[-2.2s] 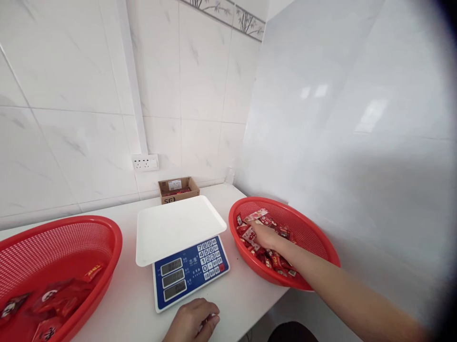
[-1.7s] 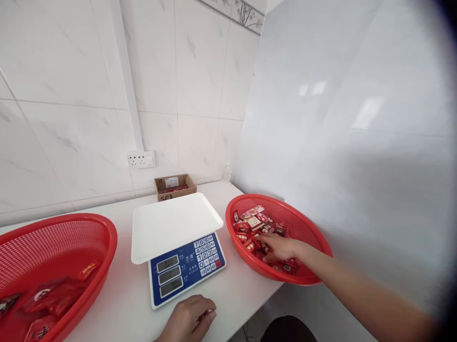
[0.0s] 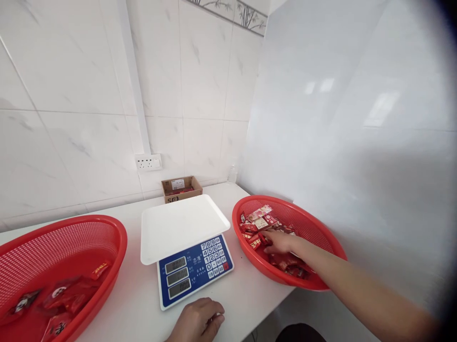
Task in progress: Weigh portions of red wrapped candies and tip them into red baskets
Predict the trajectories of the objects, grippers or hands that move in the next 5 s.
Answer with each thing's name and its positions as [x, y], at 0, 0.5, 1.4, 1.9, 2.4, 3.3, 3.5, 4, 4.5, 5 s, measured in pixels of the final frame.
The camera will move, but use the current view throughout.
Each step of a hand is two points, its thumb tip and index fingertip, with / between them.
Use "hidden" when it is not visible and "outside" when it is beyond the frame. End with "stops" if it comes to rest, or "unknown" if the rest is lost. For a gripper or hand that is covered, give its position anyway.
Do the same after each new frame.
small orange-red candy: hidden hidden hidden [215, 206] [174, 236] stops
small red wrapped candy: hidden hidden hidden hidden [188, 231] [193, 223] [196, 221] [196, 218] [199, 221] [196, 228]
right hand: [268, 250]/[259, 234] [268, 239]/[266, 232] [248, 238]/[244, 231] [212, 213]/[214, 208] [188, 220]/[190, 215] [191, 231]/[187, 225] [197, 227]/[196, 221] [193, 222]/[194, 216] [197, 221]/[199, 214] [263, 230]/[258, 220]

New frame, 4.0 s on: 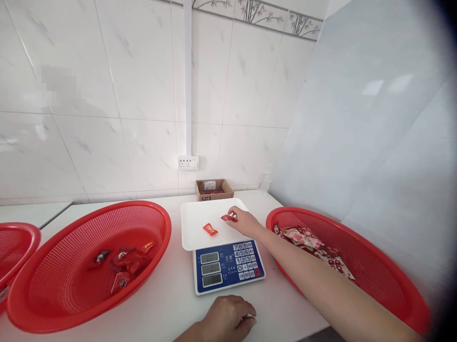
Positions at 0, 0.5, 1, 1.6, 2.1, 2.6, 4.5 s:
small red wrapped candy: [228, 218] [232, 221] [228, 228] stops
red and cream snack packet: hidden hidden hidden hidden hidden [319, 232] [218, 218]
right hand: [227, 220]/[228, 215] [232, 220]/[234, 214] [303, 243]/[296, 231] [313, 259]/[303, 244] [346, 292]/[331, 277] [322, 227]/[314, 222] [356, 301]/[338, 286]

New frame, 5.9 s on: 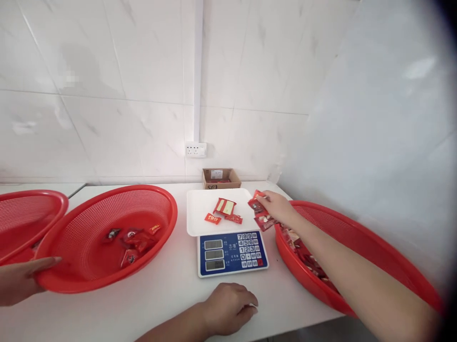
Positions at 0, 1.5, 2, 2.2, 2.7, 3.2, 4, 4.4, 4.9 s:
dark red candy packet: [264, 221] [244, 222] [234, 224] stops
dark red packet with white label: [256, 205] hidden hidden hidden [249, 209] [242, 213] stops
small orange-red candy: [259, 195] [236, 198] [231, 200] [229, 201] [250, 191] [263, 201] [333, 253] [346, 258] [328, 257]
left hand: [254, 311]/[259, 309] [252, 304]/[258, 297] [253, 304]/[258, 297] [253, 304]/[258, 298] [253, 306]/[259, 302] [253, 306]/[257, 302] [253, 302]/[258, 302] [253, 298]/[259, 302] [252, 298]/[258, 302]
right hand: [259, 197]/[257, 201] [236, 200]/[236, 202] [231, 201]/[231, 202] [228, 201]/[227, 203] [250, 191]/[249, 192] [265, 202]/[264, 203] [337, 255]/[335, 255] [348, 257]/[345, 259] [331, 256]/[337, 267]

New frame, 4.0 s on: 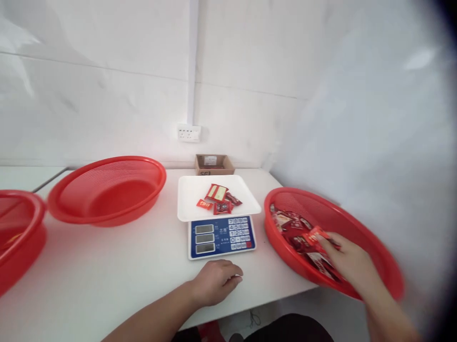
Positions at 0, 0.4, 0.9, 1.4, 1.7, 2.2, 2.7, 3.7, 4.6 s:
small orange-red candy: [316, 235] [327, 239] [311, 238] [287, 211] [245, 197] [220, 195] [220, 195] hidden hidden
left hand: [239, 279]/[244, 279] [240, 276]/[245, 278] [239, 275]/[244, 279] [239, 279]/[244, 279] [239, 281]/[243, 277] [239, 282]/[244, 278] [242, 281]/[245, 279] [239, 207]/[232, 196] [156, 174]/[146, 168]
right hand: [319, 236]/[317, 237] [329, 238]/[325, 240] [314, 237]/[318, 247] [288, 211]/[289, 218] [246, 198]/[247, 199] [260, 210]/[260, 204] [278, 274]/[273, 264] [252, 271]/[246, 271] [252, 273]/[246, 272]

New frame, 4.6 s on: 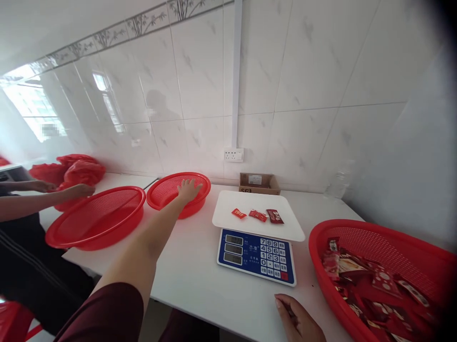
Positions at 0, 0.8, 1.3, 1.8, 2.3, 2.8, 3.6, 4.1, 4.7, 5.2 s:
dark red packet with white label: [274, 217] [280, 216] [249, 191] hidden hidden hidden hidden hidden hidden hidden
white packet with red print: hidden hidden hidden hidden hidden hidden hidden outside [315, 225] [246, 208]
small pinkish-red candy: hidden hidden hidden hidden hidden hidden hidden [440, 337] [320, 203] [280, 202]
left hand: [202, 184]/[197, 179] [287, 223]/[279, 213] [247, 197]/[245, 193] unknown
right hand: [278, 302]/[274, 301] [279, 301]/[276, 299] [279, 303]/[278, 300] [278, 302]/[275, 299] [342, 301]/[329, 283] [428, 325]/[415, 313] [406, 290]/[413, 288] outside/[416, 319] [302, 199]/[306, 205] [267, 205]/[270, 196]

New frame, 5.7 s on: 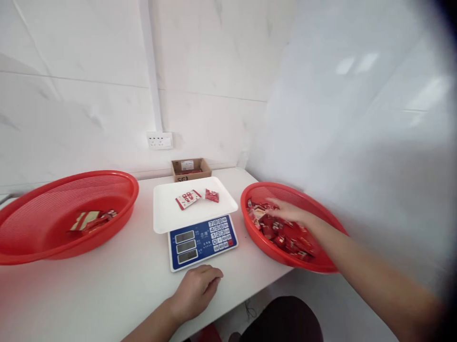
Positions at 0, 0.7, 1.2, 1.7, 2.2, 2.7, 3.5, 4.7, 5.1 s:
small pinkish-red candy: [212, 196] [212, 196] [212, 196] [212, 196] [212, 196] [209, 191] [225, 187] hidden hidden
pair of red and gold packets: hidden hidden hidden [274, 217] [219, 201] [198, 203] stops

